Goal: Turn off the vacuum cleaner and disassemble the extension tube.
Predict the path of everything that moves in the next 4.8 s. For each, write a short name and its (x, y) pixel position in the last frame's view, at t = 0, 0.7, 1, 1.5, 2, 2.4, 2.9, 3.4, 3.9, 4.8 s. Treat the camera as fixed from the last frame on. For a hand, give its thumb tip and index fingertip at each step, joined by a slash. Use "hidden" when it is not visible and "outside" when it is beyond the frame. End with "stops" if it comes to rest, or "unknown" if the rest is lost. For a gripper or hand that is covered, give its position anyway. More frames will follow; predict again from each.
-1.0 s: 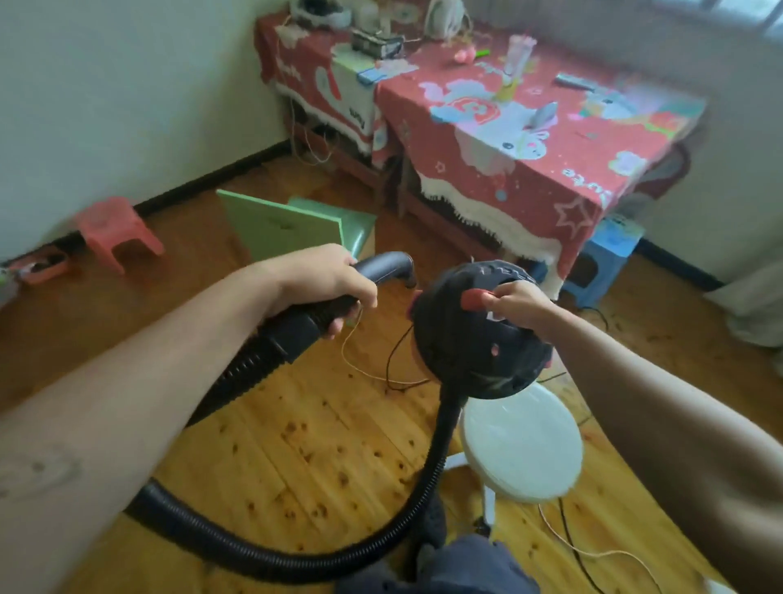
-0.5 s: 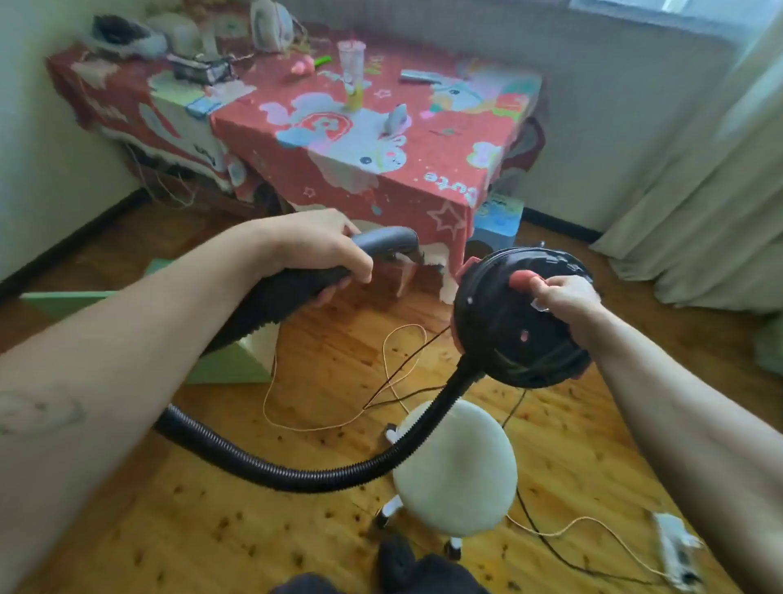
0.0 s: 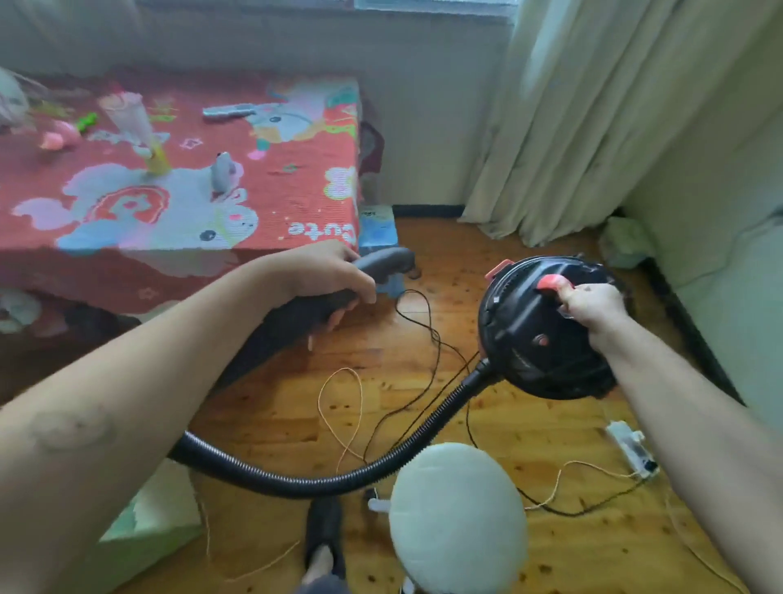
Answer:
black vacuum canister with red handle: (551, 328) (576, 349) (595, 332) (593, 284) (606, 264) (599, 250) (591, 241) (568, 267) (564, 273) (549, 278)
black vacuum hose with extension tube: (336, 289) (405, 202) (433, 184) (524, 163) (550, 142) (533, 147) (532, 166) (523, 207) (512, 221) (488, 237)
left hand: (374, 299)/(365, 296) (411, 222)/(410, 212) (437, 202)/(442, 192) (536, 169)/(535, 169) (553, 151)/(554, 147) (530, 155)/(532, 152) (531, 171)/(530, 169) (524, 213)/(522, 210) (511, 227)/(511, 225) (479, 237)/(479, 233)
right hand: (538, 277)/(549, 309) (608, 304)/(599, 327) (620, 290)/(613, 309) (611, 259)/(600, 275) (623, 244)/(611, 256) (613, 235)/(600, 246) (598, 234)/(588, 240) (575, 264)/(566, 266) (572, 271)/(567, 268) (570, 277)/(558, 276)

